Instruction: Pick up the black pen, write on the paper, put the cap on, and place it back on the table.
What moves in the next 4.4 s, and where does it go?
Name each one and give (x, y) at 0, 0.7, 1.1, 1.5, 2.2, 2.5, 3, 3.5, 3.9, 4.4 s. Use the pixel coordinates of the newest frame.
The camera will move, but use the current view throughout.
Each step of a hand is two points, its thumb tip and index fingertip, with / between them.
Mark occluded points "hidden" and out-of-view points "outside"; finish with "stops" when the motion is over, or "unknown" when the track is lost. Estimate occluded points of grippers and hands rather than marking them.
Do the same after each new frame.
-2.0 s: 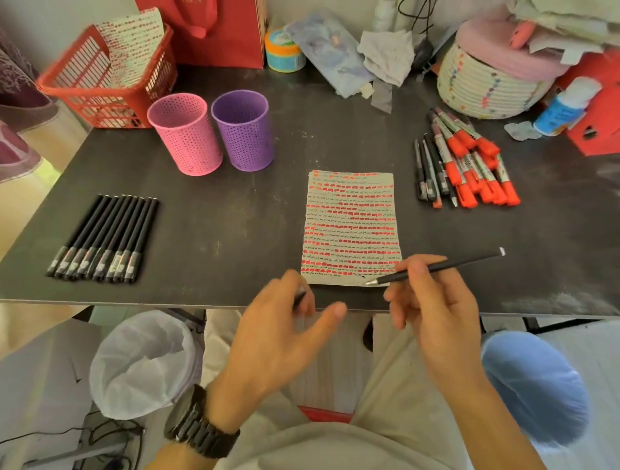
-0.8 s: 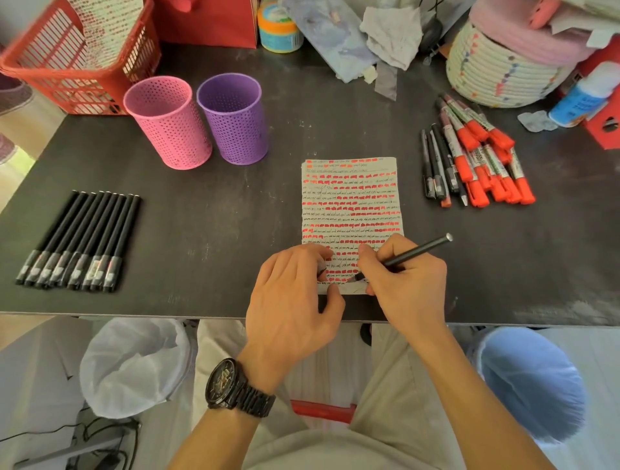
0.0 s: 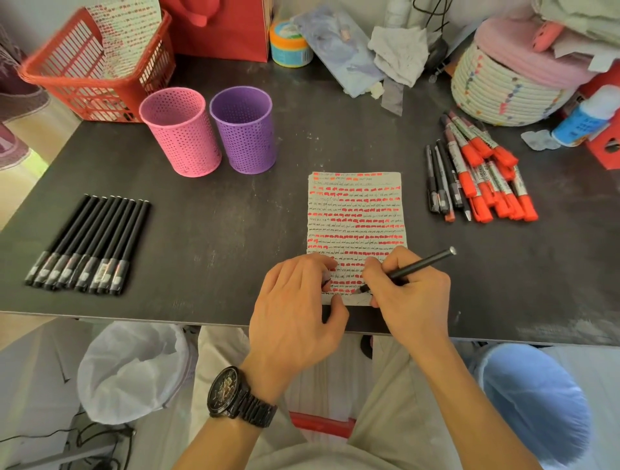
black pen: (407, 270) (406, 270) (444, 255) (489, 188) (484, 148) (475, 156) (427, 185) (349, 238) (41, 199) (54, 234)
left hand: (338, 295)/(329, 279) (339, 296)/(333, 273) (331, 287)/(330, 272) (280, 195)/(307, 214) (290, 134)/(302, 127) (298, 150)/(307, 136) (324, 187)/(330, 165) (287, 248)/(297, 236) (30, 231)/(36, 218) (3, 252)/(22, 256)
right hand: (371, 260)/(382, 284) (371, 260)/(380, 284) (427, 225)/(404, 256) (460, 164)/(455, 188) (480, 120)/(433, 145) (469, 121)/(424, 145) (401, 159)/(370, 169) (323, 231)/(304, 239) (192, 292)/(200, 253) (190, 298)/(195, 265)

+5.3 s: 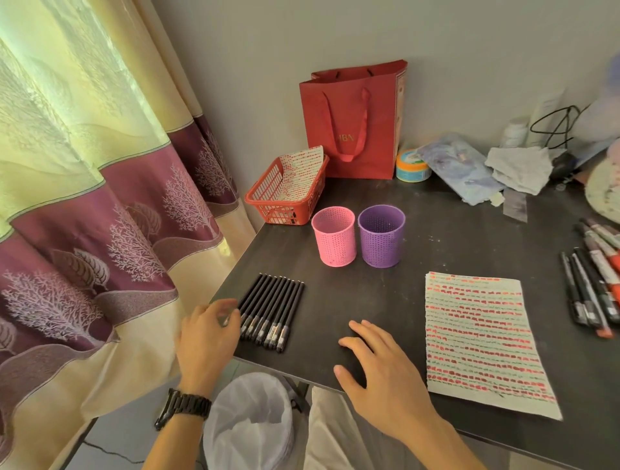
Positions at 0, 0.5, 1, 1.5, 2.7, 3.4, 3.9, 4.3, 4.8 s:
clear-barreled black pen: (573, 288) (573, 288) (573, 288) (564, 274) outside outside (551, 384) (536, 369) (530, 367)
left hand: (237, 308)/(239, 299) (410, 341)/(414, 316) (434, 345)/(431, 313) (434, 342)/(430, 312) outside (462, 457)/(461, 459) (467, 391)/(445, 361) stops
right hand: (335, 365)/(336, 340) (497, 313)/(490, 300) (568, 296)/(581, 294) (562, 283)/(584, 290) outside (575, 416)/(557, 424) (498, 344)/(500, 358) (494, 359)/(505, 380) (492, 359)/(504, 380)

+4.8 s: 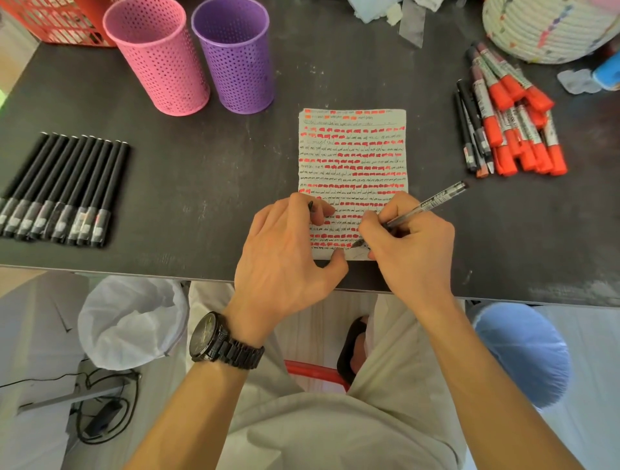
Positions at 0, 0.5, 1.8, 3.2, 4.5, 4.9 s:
clear-barreled black pen: (413, 213) (412, 212) (425, 212) (303, 159) (5, 174) (1, 168)
left hand: (342, 248)/(320, 217) (343, 248)/(321, 220) (329, 216)/(325, 187) (229, 192)/(233, 178) outside (36, 200)/(24, 176)
right hand: (368, 211)/(377, 231) (370, 212)/(378, 230) (400, 195)/(391, 201) (355, 239)/(349, 221) (199, 265)/(201, 234) (193, 259)/(190, 229)

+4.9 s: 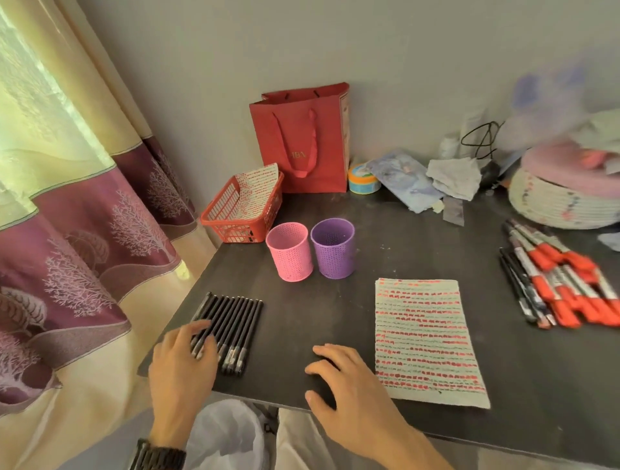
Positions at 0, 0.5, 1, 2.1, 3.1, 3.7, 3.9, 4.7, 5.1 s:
black pen: (516, 289) (516, 289) (506, 271) outside (488, 372) (476, 369) stops
left hand: (212, 340)/(209, 324) (396, 340)/(386, 312) (390, 338)/(386, 307) outside (421, 397)/(402, 360) (421, 397)/(401, 365) (420, 398)/(402, 361) (422, 397)/(402, 368) (421, 398)/(402, 368)
right hand: (302, 390)/(299, 365) (512, 285)/(518, 280) (512, 278)/(533, 277) (470, 465)/outside (451, 344)/(457, 366) (442, 362)/(456, 386) (442, 363)/(454, 387) (444, 363)/(456, 386) (445, 359)/(454, 381)

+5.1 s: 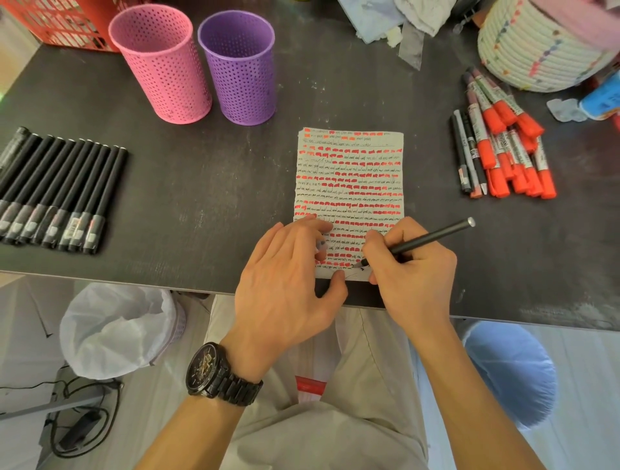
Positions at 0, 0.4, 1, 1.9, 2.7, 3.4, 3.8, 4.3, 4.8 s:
black pen: (418, 241) (445, 235) (424, 229) (395, 233) (395, 231) (395, 242) (395, 236) (76, 135) outside
left hand: (340, 271)/(323, 240) (339, 244)/(315, 241) (328, 227)/(328, 208) (338, 244)/(342, 221) (351, 251)/(349, 227) (342, 254)/(345, 233) (346, 248)/(350, 230) (81, 186)/(69, 173) outside
right hand: (374, 231)/(379, 253) (422, 210)/(400, 233) (405, 222)/(392, 221) (387, 229)/(377, 221) (368, 228)/(363, 242) (367, 235)/(361, 276) (362, 226)/(347, 262) (333, 269)/(342, 255) (191, 253)/(201, 214)

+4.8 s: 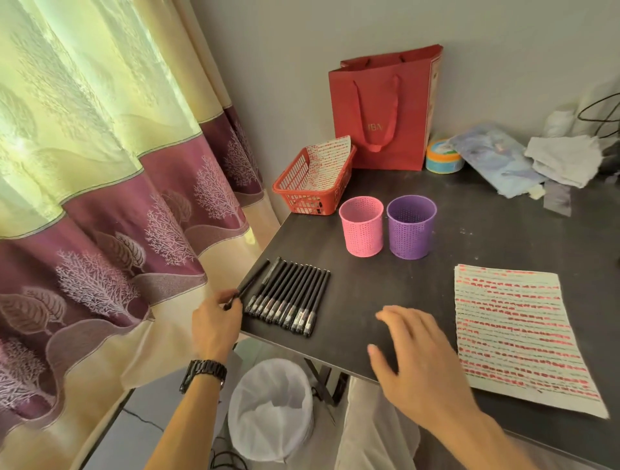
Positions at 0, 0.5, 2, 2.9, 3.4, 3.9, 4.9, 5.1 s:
black pen: (246, 284) (261, 282) (266, 281) stops
black pen: outside outside (613, 281) (584, 443) (572, 463) outside (600, 371) (598, 371)
left hand: (234, 298)/(236, 289) (245, 296)/(254, 290) (468, 324)/(465, 295) (528, 437)/(520, 424) (534, 466)/outside (526, 421)/(488, 404) (516, 392)/(493, 372) (515, 391)/(493, 370)
right hand: (375, 348)/(382, 321) (363, 349)/(369, 317) (617, 292)/outside (552, 423)/(529, 422) (537, 440)/(535, 469) outside/(586, 383) (549, 354)/(563, 380) (547, 353)/(561, 380)

